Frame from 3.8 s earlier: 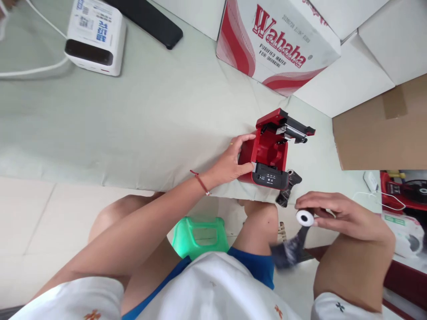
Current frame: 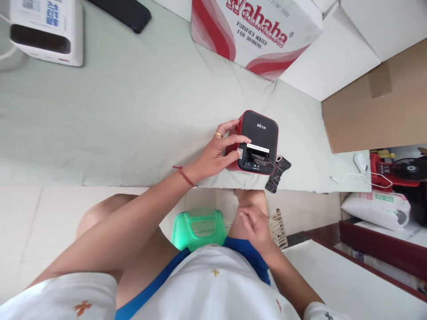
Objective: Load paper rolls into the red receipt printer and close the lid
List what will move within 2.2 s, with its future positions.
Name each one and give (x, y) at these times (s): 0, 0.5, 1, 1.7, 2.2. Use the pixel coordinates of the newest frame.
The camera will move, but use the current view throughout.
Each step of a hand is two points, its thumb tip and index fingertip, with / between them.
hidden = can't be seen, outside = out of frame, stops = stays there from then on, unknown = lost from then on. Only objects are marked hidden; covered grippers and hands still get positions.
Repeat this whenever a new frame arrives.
right hand: (232, 221)/(232, 212) (253, 212)/(256, 202) (251, 213)/(254, 202) (255, 213)/(258, 203) (257, 216)/(260, 206)

